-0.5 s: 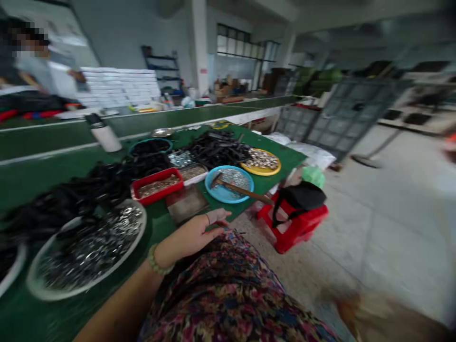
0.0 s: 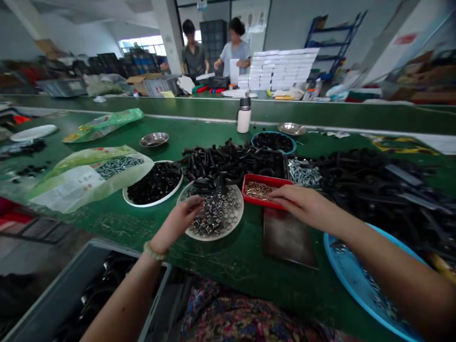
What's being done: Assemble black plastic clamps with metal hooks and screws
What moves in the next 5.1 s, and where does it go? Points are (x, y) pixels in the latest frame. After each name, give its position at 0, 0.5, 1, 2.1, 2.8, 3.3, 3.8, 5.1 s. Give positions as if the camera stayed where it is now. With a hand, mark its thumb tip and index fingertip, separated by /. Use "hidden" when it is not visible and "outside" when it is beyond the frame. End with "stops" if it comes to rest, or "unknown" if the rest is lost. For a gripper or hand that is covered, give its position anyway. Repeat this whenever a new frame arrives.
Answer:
silver screw: hidden hidden hidden (318, 187) (300, 219) (275, 233) (284, 237) (426, 286)
small black plastic plug: hidden hidden hidden hidden (295, 221) (278, 243) (288, 249) (434, 307)
left hand: (203, 209)/(206, 203) (249, 168)/(250, 168) (270, 166)/(273, 164) (273, 172)/(273, 172) (301, 225)/(300, 217) (270, 237)/(272, 229) (239, 205)/(237, 204) (383, 301)/(383, 303)
right hand: (282, 204)/(270, 202) (307, 179)/(304, 182) (295, 175)/(295, 174) (318, 188)/(313, 186) (300, 228)/(299, 213) (282, 245)/(279, 237) (290, 252)/(284, 246) (438, 315)/(440, 304)

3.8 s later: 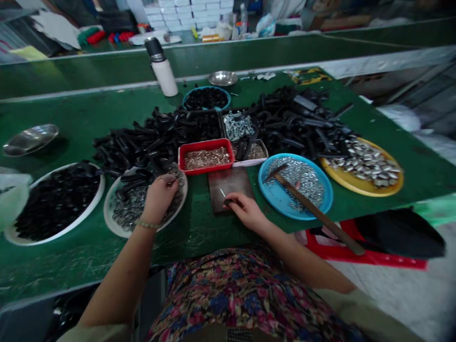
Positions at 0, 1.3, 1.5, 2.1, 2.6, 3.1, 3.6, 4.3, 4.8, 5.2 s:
silver screw: (222, 194) (310, 187) (283, 191) (265, 185) (263, 179) (262, 176) (249, 181) hidden hidden hidden
small black plastic plug: (227, 202) (313, 198) (290, 201) (274, 191) (271, 186) (270, 184) (252, 193) (246, 208) hidden hidden
black plastic clamp handle: hidden hidden hidden hidden hidden hidden (227, 179) (231, 200) (220, 190) (231, 196)
left hand: (178, 181)/(178, 180) (294, 204)/(294, 205) (274, 185)/(275, 181) (257, 183)/(257, 186) (242, 148)/(236, 137) (246, 142)/(244, 127) (238, 179)/(231, 169) (244, 213)/(235, 190) (231, 199)/(220, 169) (232, 199)/(236, 186)
right hand: (229, 204)/(224, 201) (315, 202)/(316, 194) (292, 204)/(288, 196) (276, 192)/(270, 186) (273, 188)/(270, 183) (271, 185)/(269, 181) (257, 198)/(247, 191) (246, 209)/(243, 193) (229, 190)/(234, 188) (221, 156)/(221, 158)

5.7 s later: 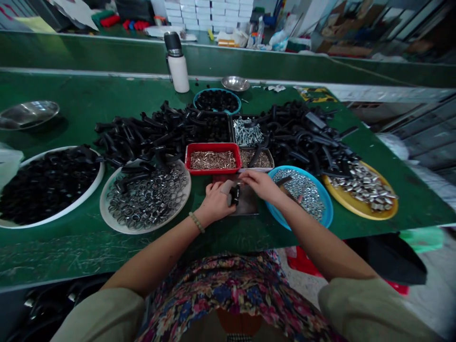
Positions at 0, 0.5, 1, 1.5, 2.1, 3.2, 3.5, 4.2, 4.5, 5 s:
wooden-handled hammer: (294, 198) (294, 198) (294, 198) (294, 198) (289, 192) (314, 213) stops
black plastic clamp handle: (234, 194) (234, 195) (234, 196) (234, 195) (234, 193) (234, 181) (238, 182) (232, 186) (228, 184) (229, 190)
shiny metal sleeve: hidden hidden hidden hidden hidden hidden hidden (287, 180) (245, 184) (239, 189)
left hand: (233, 204)/(234, 184) (234, 204)/(234, 185) (234, 204)/(233, 184) (234, 203)/(233, 182) (234, 204)/(232, 181) (241, 174)/(237, 167) (249, 183)/(235, 166) (243, 186)/(229, 172) (239, 189)/(227, 169) (242, 193)/(241, 179)
right hand: (243, 176)/(236, 176) (248, 216)/(245, 216) (250, 218)/(248, 219) (240, 185)/(239, 186) (285, 196)/(288, 188) (360, 193)/(355, 189) (352, 195)/(348, 190) (290, 182)/(293, 176) (248, 186)/(245, 180) (241, 188)/(238, 186)

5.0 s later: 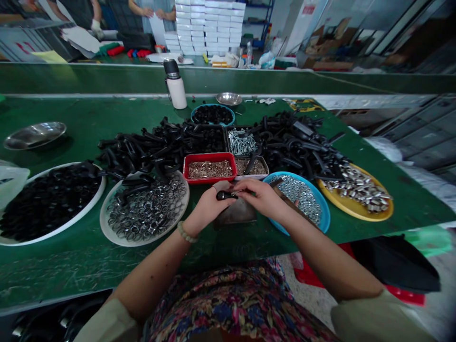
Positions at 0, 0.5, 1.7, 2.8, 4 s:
black plastic clamp handle: (225, 196) (229, 191) (225, 220) (231, 212) (223, 206)
shiny metal sleeve: (234, 194) (224, 179) (235, 197) (240, 202) (240, 198)
curved black plastic lever: (251, 163) (253, 160) (261, 224) (237, 194) (226, 192)
left hand: (237, 198)/(236, 185) (230, 184)/(230, 181) (240, 204)/(240, 203) (225, 200)/(232, 196) (221, 175)/(224, 167)
right hand: (236, 193)/(233, 191) (251, 154)/(261, 149) (248, 189)/(248, 205) (224, 168)/(224, 170) (246, 194)/(246, 196)

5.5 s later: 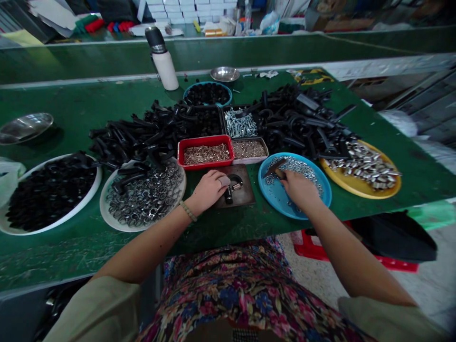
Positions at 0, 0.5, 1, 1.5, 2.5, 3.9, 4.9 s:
wooden-handled hammer: (289, 183) (250, 177) (282, 179) hidden hidden (295, 189) (295, 189)
black plastic clamp handle: (227, 196) (228, 194) (229, 195) (226, 186) (225, 191) (227, 185) (226, 184)
shiny metal sleeve: (237, 187) (237, 185) (237, 184) (234, 177) stops
curved black plastic lever: (234, 179) (231, 177) (229, 176) (238, 193) stops
left hand: (226, 188)/(228, 184) (222, 193)/(227, 182) (221, 194)/(230, 184) (226, 188)/(223, 187) (245, 141)/(247, 142) (230, 191)/(233, 186) (230, 193)/(232, 186)
right hand: (281, 181)/(284, 174) (255, 187)/(250, 180) (278, 181)/(279, 169) (250, 150)/(250, 149) (252, 149)/(251, 148) (238, 170)/(238, 172) (242, 173)/(238, 170)

